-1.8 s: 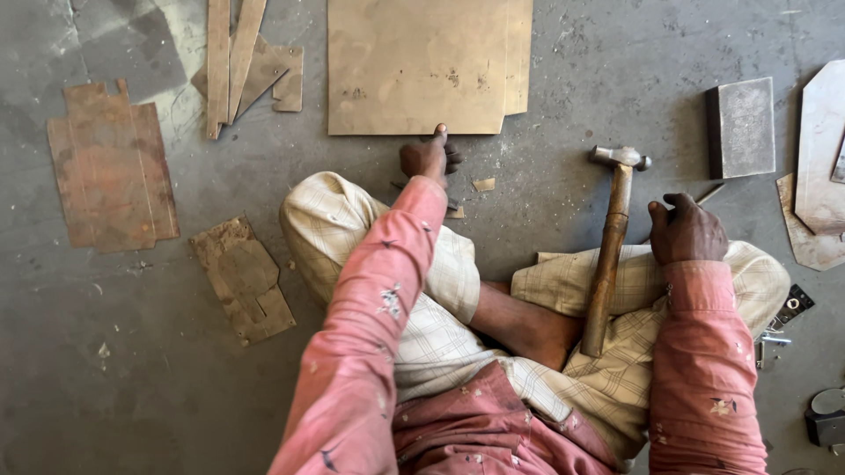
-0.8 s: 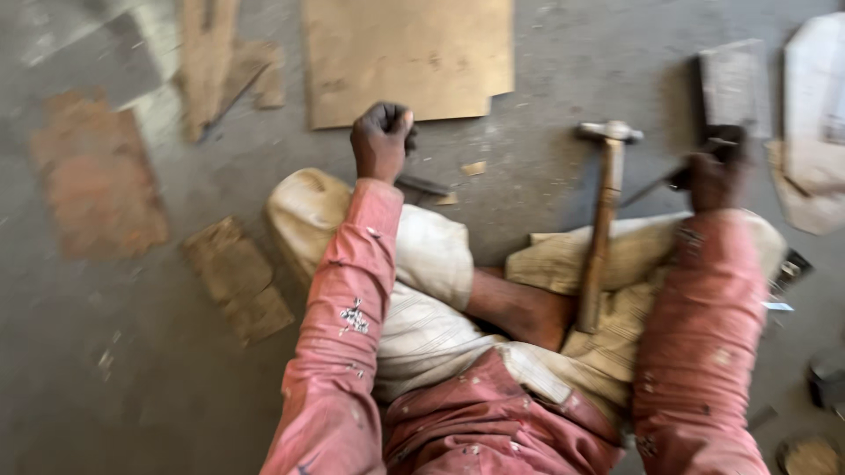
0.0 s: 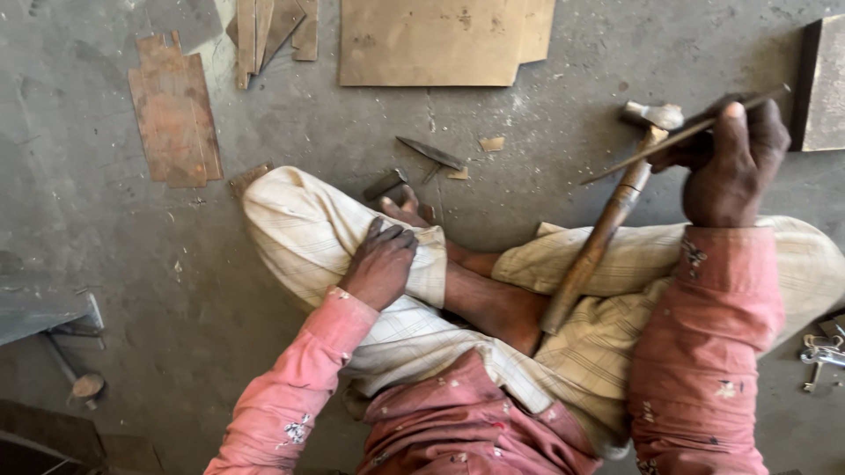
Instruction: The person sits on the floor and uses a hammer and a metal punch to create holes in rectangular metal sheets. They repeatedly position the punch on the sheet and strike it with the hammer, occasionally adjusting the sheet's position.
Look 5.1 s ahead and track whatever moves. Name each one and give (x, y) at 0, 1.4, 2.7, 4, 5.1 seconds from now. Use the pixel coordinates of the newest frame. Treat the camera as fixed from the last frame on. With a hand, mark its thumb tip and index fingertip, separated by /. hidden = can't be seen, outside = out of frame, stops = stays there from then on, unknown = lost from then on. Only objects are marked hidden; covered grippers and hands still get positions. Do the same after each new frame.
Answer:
large notched brass-coloured metal sheet: (438, 37) (438, 37) (438, 37) (442, 41) (418, 40)
ball-peen hammer with wooden handle: (605, 222) (641, 238) (624, 154) (560, 265) (822, 262)
thin metal punch: (687, 135) (448, 45) (477, 77) (416, 96) (453, 70)
left hand: (405, 257)/(414, 248) (478, 66)/(473, 63) (481, 78)/(485, 71) (449, 101)/(449, 119) (475, 83)/(471, 79)
right hand: (733, 105)/(713, 129) (593, 225)/(593, 225) (601, 202)/(621, 185) (519, 260)/(543, 271) (627, 240)/(638, 217)

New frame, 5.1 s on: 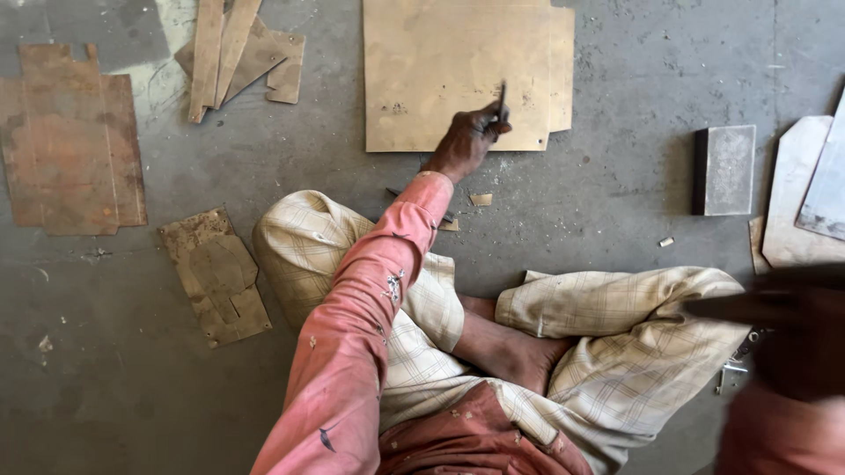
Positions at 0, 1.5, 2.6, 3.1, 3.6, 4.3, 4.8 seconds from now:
large notched brass-coloured metal sheet: (462, 71) (463, 59) (510, 54) (510, 54) (510, 54) (503, 54) (485, 40)
ball-peen hammer with wooden handle: (779, 306) (562, 300) (562, 298) (795, 249) (652, 170) (567, 303) (571, 299)
thin metal punch: (502, 108) (377, 128) (478, 90) (509, 98) (516, 107) (389, 67) (443, 90)
left hand: (512, 123)/(506, 119) (404, 124)/(409, 149) (496, 100)/(498, 100) (517, 112)/(512, 104) (515, 112)/(518, 97) (398, 69)/(383, 73) (468, 99)/(462, 121)
right hand: (677, 286)/(689, 267) (548, 310)/(546, 305) (550, 310)/(547, 301) (628, 242)/(631, 225) (620, 229)/(635, 211) (560, 313)/(557, 295) (559, 314)/(556, 303)

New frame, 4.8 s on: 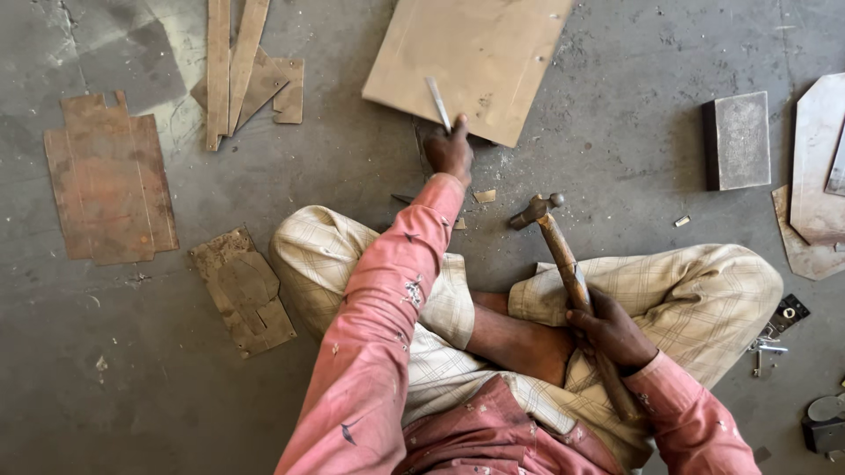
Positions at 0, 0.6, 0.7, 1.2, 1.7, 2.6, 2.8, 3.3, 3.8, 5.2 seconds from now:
large notched brass-coloured metal sheet: (469, 58) (463, 69) (460, 65) (460, 65) (460, 65) (460, 65) (460, 65) (534, 58) (543, 72) (543, 65)
ball-peen hammer with wooden handle: (581, 301) (583, 300) (584, 299) (593, 287) (622, 185) (580, 303) (579, 306) (583, 300) (580, 294) (608, 185)
thin metal punch: (440, 108) (442, 112) (435, 94) (482, 99) (513, 113) (483, 109) (379, 102) (438, 100) (467, 119) (505, 117)
left hand: (464, 114)/(461, 136) (463, 116)/(460, 142) (458, 97)/(457, 119) (498, 113)/(498, 104) (514, 128)/(518, 111) (498, 115)/(497, 123) (387, 100)/(391, 113) (453, 122)/(453, 134) (475, 139)/(472, 149) (508, 128)/(510, 108)
right hand: (569, 316)/(566, 306) (569, 314)/(568, 307) (570, 314)/(569, 307) (584, 309)/(585, 294) (614, 242)/(628, 232) (572, 321)/(569, 306) (571, 317)/(567, 303) (569, 311)/(568, 307) (572, 310)/(567, 302) (633, 250)/(646, 239)

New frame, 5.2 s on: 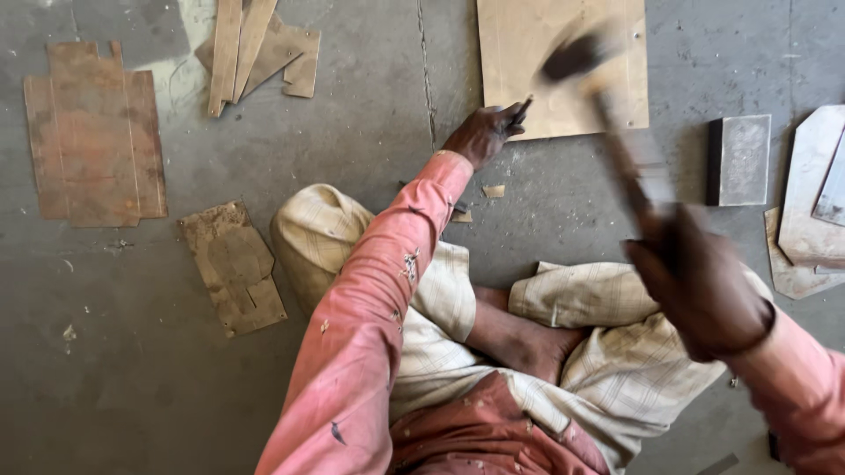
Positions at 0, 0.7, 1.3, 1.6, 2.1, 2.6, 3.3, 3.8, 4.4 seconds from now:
large notched brass-coloured metal sheet: (561, 61) (561, 61) (566, 63) (530, 63) (540, 62) (567, 62) stops
ball-peen hammer with wooden handle: (631, 185) (581, 325) (564, 325) (564, 325) (564, 325) (564, 325) (571, 316) (615, 281) (744, 271)
thin metal punch: (520, 112) (504, 149) (487, 53) (592, 97) (434, 102) (454, 96) (498, 95) (516, 106) (519, 124)
left hand: (521, 124)/(526, 103) (517, 129)/(526, 127) (504, 65)/(495, 87) (608, 125)/(609, 136) (450, 127)/(438, 134) (471, 122)/(465, 120) (512, 107)/(511, 105) (522, 118)/(516, 118) (519, 127)/(531, 115)
right hand: (646, 252)/(658, 242) (567, 329)/(565, 325) (580, 267)/(581, 270) (573, 160)/(554, 150) (577, 108)/(582, 106) (586, 121)/(586, 126) (561, 336)/(577, 299) (599, 299)/(596, 300) (683, 234)/(696, 233)

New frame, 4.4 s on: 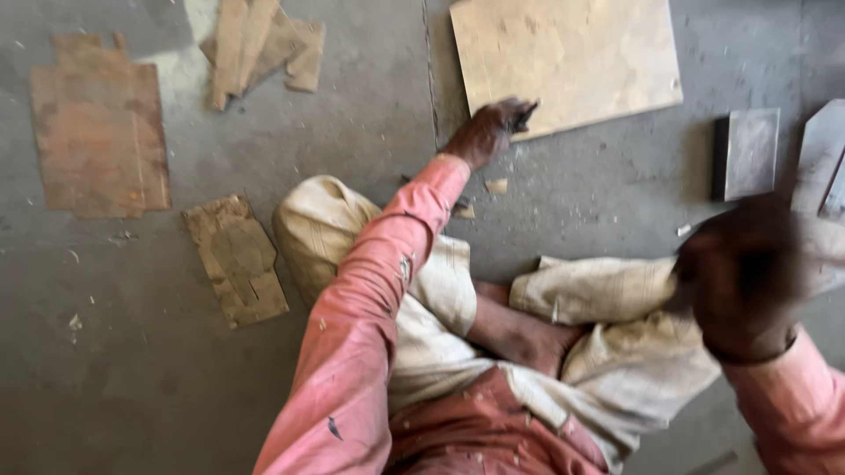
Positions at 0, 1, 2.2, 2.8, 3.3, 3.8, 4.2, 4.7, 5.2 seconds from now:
large notched brass-coloured metal sheet: (568, 61) (555, 57) (542, 56) (542, 56) (542, 56) (542, 56) (542, 56) (522, 53) (510, 60)
ball-peen hammer with wooden handle: (753, 270) (562, 317) (562, 317) (684, 218) (738, 254) (595, 273) (567, 314) stops
thin metal punch: (526, 116) (452, 70) (495, 79) (519, 91) (521, 113) (533, 84) (496, 89) (467, 67) (509, 88)
left hand: (525, 120)/(538, 107) (470, 80)/(469, 88) (510, 93)/(511, 87) (525, 107)/(521, 98) (524, 113)/(533, 97) (520, 108)/(522, 111) (502, 103)/(496, 109) (479, 81)/(473, 82) (519, 100)/(515, 96)
right hand: (690, 232)/(704, 231) (604, 170)/(588, 173) (615, 131)/(597, 151) (643, 286)/(641, 282) (683, 235)/(697, 223) (582, 289)/(582, 282) (618, 187)/(606, 201) (603, 126)/(601, 128) (568, 302)/(583, 284)

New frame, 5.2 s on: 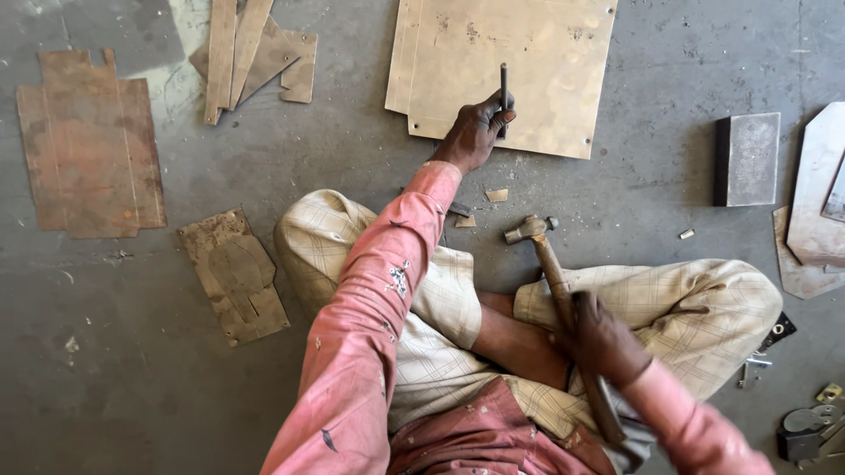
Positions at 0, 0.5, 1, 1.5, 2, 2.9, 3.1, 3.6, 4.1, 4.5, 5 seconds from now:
large notched brass-coloured metal sheet: (504, 73) (504, 73) (504, 73) (504, 73) (504, 73) (431, 52) (435, 53) (441, 55) (445, 52) (448, 50) (450, 67)
ball-peen hammer with wooden handle: (570, 323) (782, 275) (713, 249) (574, 321) (564, 331) (564, 331) (556, 326) (645, 159) (626, 124) (604, 138) (629, 130)
thin metal punch: (503, 99) (519, 123) (519, 124) (514, 148) (505, 197) (499, 215) stops
rectangular steel block: (749, 160) (749, 160) (749, 160) (749, 160) (749, 160) (565, 139) (552, 140) stops
left hand: (514, 112)/(510, 108) (525, 132)/(518, 126) (524, 131)/(525, 123) (513, 131)/(525, 131) (501, 187)/(494, 186) (386, 79)/(373, 81) (409, 81)/(376, 70) (413, 84)/(379, 79) (409, 85)/(378, 81) (412, 83)/(379, 82) (410, 97)/(387, 96)
right hand: (570, 310)/(584, 292) (674, 285)/(682, 273) (632, 250)/(647, 243) (565, 322)/(555, 310) (665, 202)/(674, 215) (554, 182)/(602, 144) (540, 329)/(566, 286) (622, 211)/(646, 197) (624, 179)/(623, 183) (619, 185)/(628, 178) (627, 192)/(648, 179)

